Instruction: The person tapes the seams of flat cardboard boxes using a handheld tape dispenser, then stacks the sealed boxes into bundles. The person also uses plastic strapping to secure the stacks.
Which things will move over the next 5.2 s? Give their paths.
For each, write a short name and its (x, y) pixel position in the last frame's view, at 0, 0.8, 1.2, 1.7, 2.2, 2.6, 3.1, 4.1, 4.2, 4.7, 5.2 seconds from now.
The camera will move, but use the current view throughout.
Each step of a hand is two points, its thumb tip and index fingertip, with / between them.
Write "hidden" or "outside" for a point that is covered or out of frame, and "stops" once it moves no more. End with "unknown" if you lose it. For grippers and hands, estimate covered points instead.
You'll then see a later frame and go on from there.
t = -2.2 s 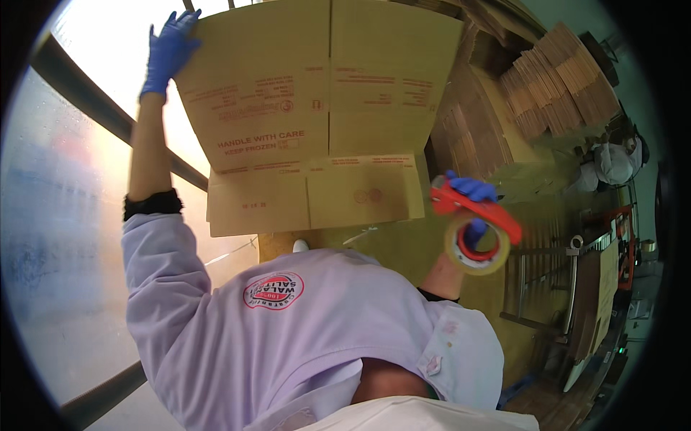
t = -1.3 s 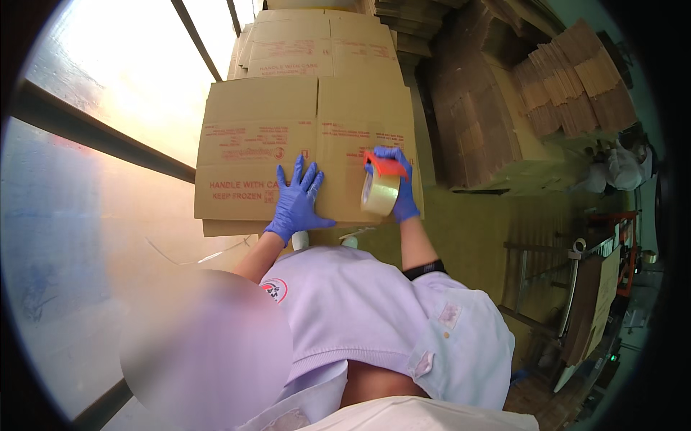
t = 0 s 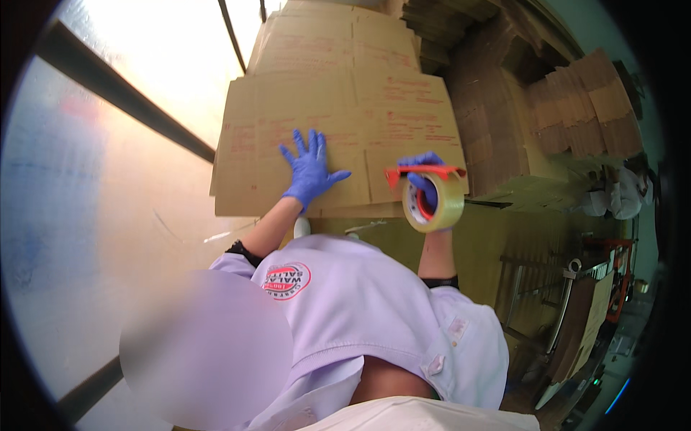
red tape dispenser with clear tape roll: (431, 195) (337, 163) (329, 145) (532, 274) (429, 189) (398, 157) (404, 169) (380, 159) (370, 154) (340, 196) (376, 173)
flat cardboard box with red print: (343, 142) (332, 139) (346, 139) (353, 97) (327, 142) (343, 47) stops
flat cardboard box with red print: hidden hidden hidden (254, 213) (254, 213) (254, 213) (254, 213) (347, 149) stops
left hand: (343, 181)/(314, 137) (329, 207)/(301, 173) (325, 210)/(301, 170) (167, 100)/(173, 90) (355, 217)/(346, 159) (356, 216)/(348, 167) (355, 213)/(348, 166) (339, 200)/(311, 148) (333, 210)/(306, 158) (327, 225)/(303, 181) (316, 214)/(312, 176)
right hand: (412, 176)/(420, 166) (337, 128)/(333, 133) (324, 128)/(313, 136) (543, 263)/(543, 246) (420, 166)/(430, 156) (408, 132)/(401, 136) (411, 147)/(398, 148) (366, 142)/(375, 128) (355, 138)/(366, 123) (335, 161)/(334, 162) (372, 157)/(360, 149)

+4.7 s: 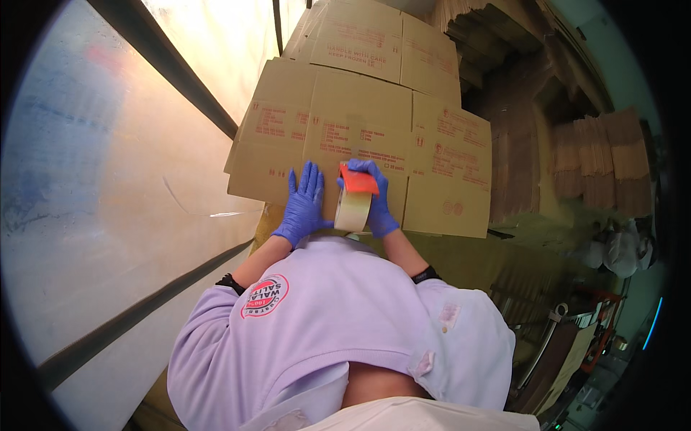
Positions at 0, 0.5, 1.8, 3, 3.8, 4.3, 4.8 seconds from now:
red tape dispenser with clear tape roll: (355, 196) (400, 183) (412, 226) (447, 217) (472, 278) (367, 140) (356, 170)
flat cardboard box with red print: hidden hidden hidden hidden (351, 145) (367, 149) (368, 147)
left hand: (335, 221)/(320, 172) (327, 208)/(331, 170) (363, 225)/(366, 167) (350, 218)/(349, 167) (279, 140)/(260, 106) (338, 222)/(323, 168) (335, 220)/(322, 172)
right hand: (358, 160)/(357, 160) (400, 166)/(389, 154) (408, 199)/(414, 195) (439, 205)/(436, 197) (477, 263)/(478, 255) (362, 119)/(366, 112) (362, 144)/(350, 150)

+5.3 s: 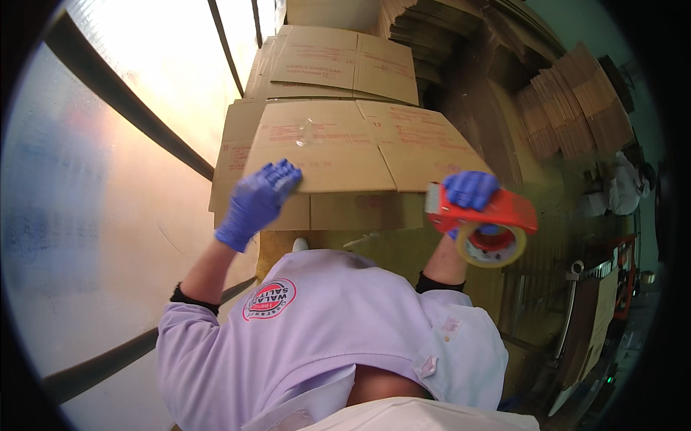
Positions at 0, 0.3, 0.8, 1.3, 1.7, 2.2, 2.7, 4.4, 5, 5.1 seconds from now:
red tape dispenser with clear tape roll: (486, 227) (484, 243) (382, 162) (388, 179) (441, 213) (476, 269) (418, 238) (314, 209) (521, 271) (516, 270)
flat cardboard box with red print: (362, 148) (332, 122) (320, 170) (320, 170) (318, 167) (349, 36) (356, 42) stops
flat cardboard box with red print: (324, 211) (324, 211) (324, 211) (324, 211) (324, 211) (324, 211) (312, 165) (311, 161) (365, 100) (348, 98)
left hand: (280, 185)/(290, 167) (224, 53)/(228, 34) (340, 242)/(333, 195) (341, 243)/(334, 198) (302, 237)/(313, 202) (301, 44)/(329, 31) (254, 215)/(247, 166) (291, 221)/(279, 198) (226, 58)/(232, 46) (224, 47)/(229, 32)
right hand: (483, 232)/(475, 207) (480, 226)/(479, 207) (385, 134)/(381, 136) (389, 164)/(376, 169) (429, 204)/(426, 194) (478, 251)/(477, 239) (407, 219)/(414, 208) (305, 183)/(305, 182) (520, 254)/(523, 231) (515, 249)/(517, 228)

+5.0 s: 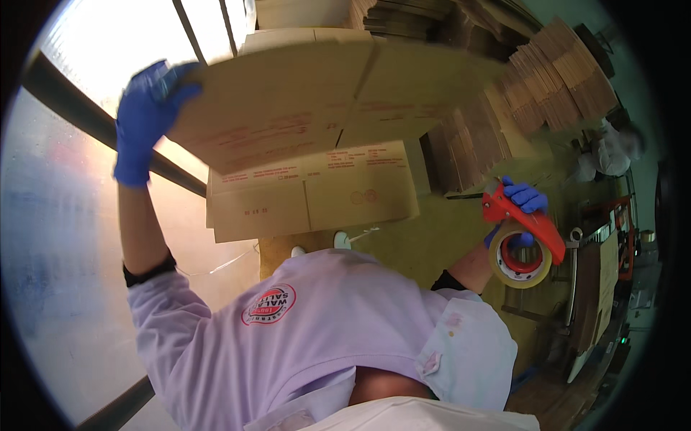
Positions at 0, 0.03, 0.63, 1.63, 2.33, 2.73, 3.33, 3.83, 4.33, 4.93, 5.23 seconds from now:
red tape dispenser with clear tape roll: (521, 242) (517, 242) (358, 145) (492, 185) (490, 216) (426, 189) (284, 181) (298, 194) (485, 210) (368, 132) (362, 150)
flat cardboard box with red print: (340, 97) (322, 97) (301, 162) (303, 160) (293, 35) (295, 49) stops
flat cardboard box with red print: (311, 194) (311, 194) (311, 194) (311, 194) (311, 194) (303, 164) (308, 162) (308, 162) (293, 90) (302, 159) (304, 158)
left hand: (190, 81)/(194, 67) (186, 70)/(188, 53) (338, 224)/(314, 179) (309, 221)/(327, 199) (292, 66)/(296, 33) (264, 222)/(237, 182) (292, 240)/(262, 210) (277, 232)/(260, 205) (168, 70)/(162, 46) (336, 220)/(321, 188) (334, 221)/(324, 188)
right hand: (519, 227)/(518, 204) (512, 222)/(511, 201) (358, 119)/(358, 118) (493, 174)/(481, 165) (491, 202)/(482, 193) (415, 172)/(411, 165) (277, 162)/(277, 164) (285, 176)/(277, 180) (483, 199)/(478, 179) (361, 115)/(359, 111) (357, 130)/(356, 130)

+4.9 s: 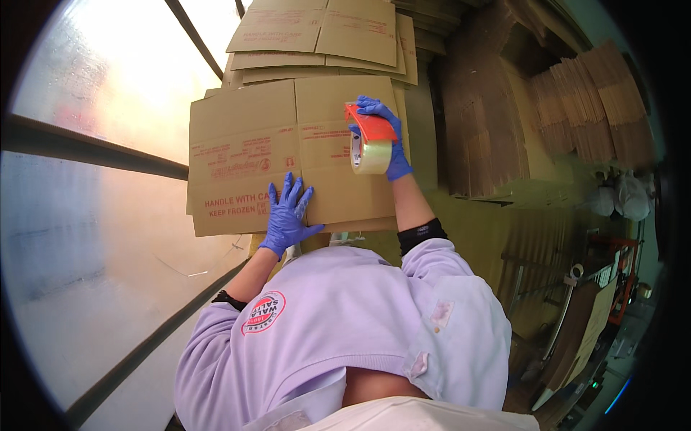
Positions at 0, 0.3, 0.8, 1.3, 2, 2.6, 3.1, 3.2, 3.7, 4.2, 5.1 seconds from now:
red tape dispenser with clear tape roll: (370, 141) (363, 156) (387, 174) (497, 248) (415, 243) (256, 204) (261, 204) (303, 219) (454, 247) (386, 140) (474, 192)
flat cardboard box with red print: (296, 154) (297, 154) (297, 154) (302, 42) (308, 27) stops
flat cardboard box with red print: (289, 213) (289, 213) (289, 213) (289, 213) (290, 171) (295, 165) (295, 165) (295, 165) (318, 104) (320, 138) (321, 168)
left hand: (321, 226)/(311, 189) (319, 226)/(313, 190) (313, 230)/(314, 192) (255, 54)/(289, 37) (244, 252)/(212, 195) (263, 251)/(237, 216) (259, 247)/(236, 211) (249, 242)/(236, 211) (212, 43)/(206, 19) (335, 213)/(321, 166) (312, 228)/(320, 198)
right hand: (365, 119)/(365, 114) (361, 132)/(361, 133) (378, 159)/(370, 157) (500, 236)/(495, 217) (403, 217)/(403, 203) (251, 169)/(250, 173) (245, 185)/(242, 183) (285, 218)/(285, 194) (454, 227)/(454, 209) (395, 111)/(389, 111) (474, 177)/(467, 167)

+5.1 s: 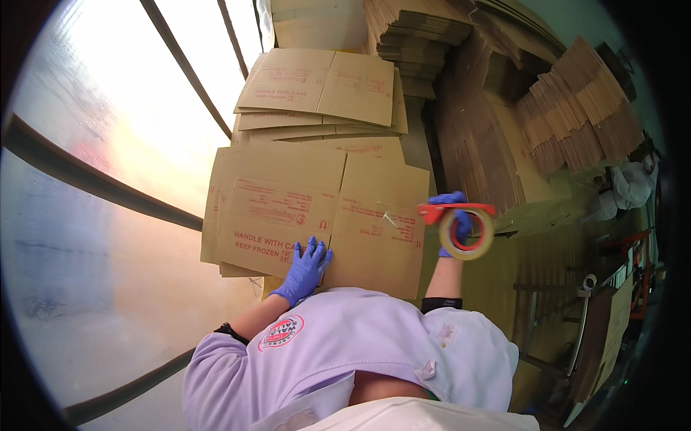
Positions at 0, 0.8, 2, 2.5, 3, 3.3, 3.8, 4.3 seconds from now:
red tape dispenser with clear tape roll: (463, 227) (506, 284) (288, 259) (364, 251) (440, 272) (393, 203) (368, 238) (411, 221)
flat cardboard box with red print: (327, 219) (329, 84) (322, 76) stops
flat cardboard box with red print: (319, 200) (319, 200) (319, 200) (319, 200) (317, 151) (321, 188) (322, 187) (319, 195)
left hand: (320, 273)/(327, 246) (301, 153)/(307, 111) unknown
right hand: (462, 213)/(454, 206) (518, 273)/(509, 255) (279, 228)/(279, 230) (352, 239)/(347, 227) (437, 254)/(438, 241) (391, 186)/(390, 180) (373, 205)/(369, 206) (400, 214)/(397, 205)

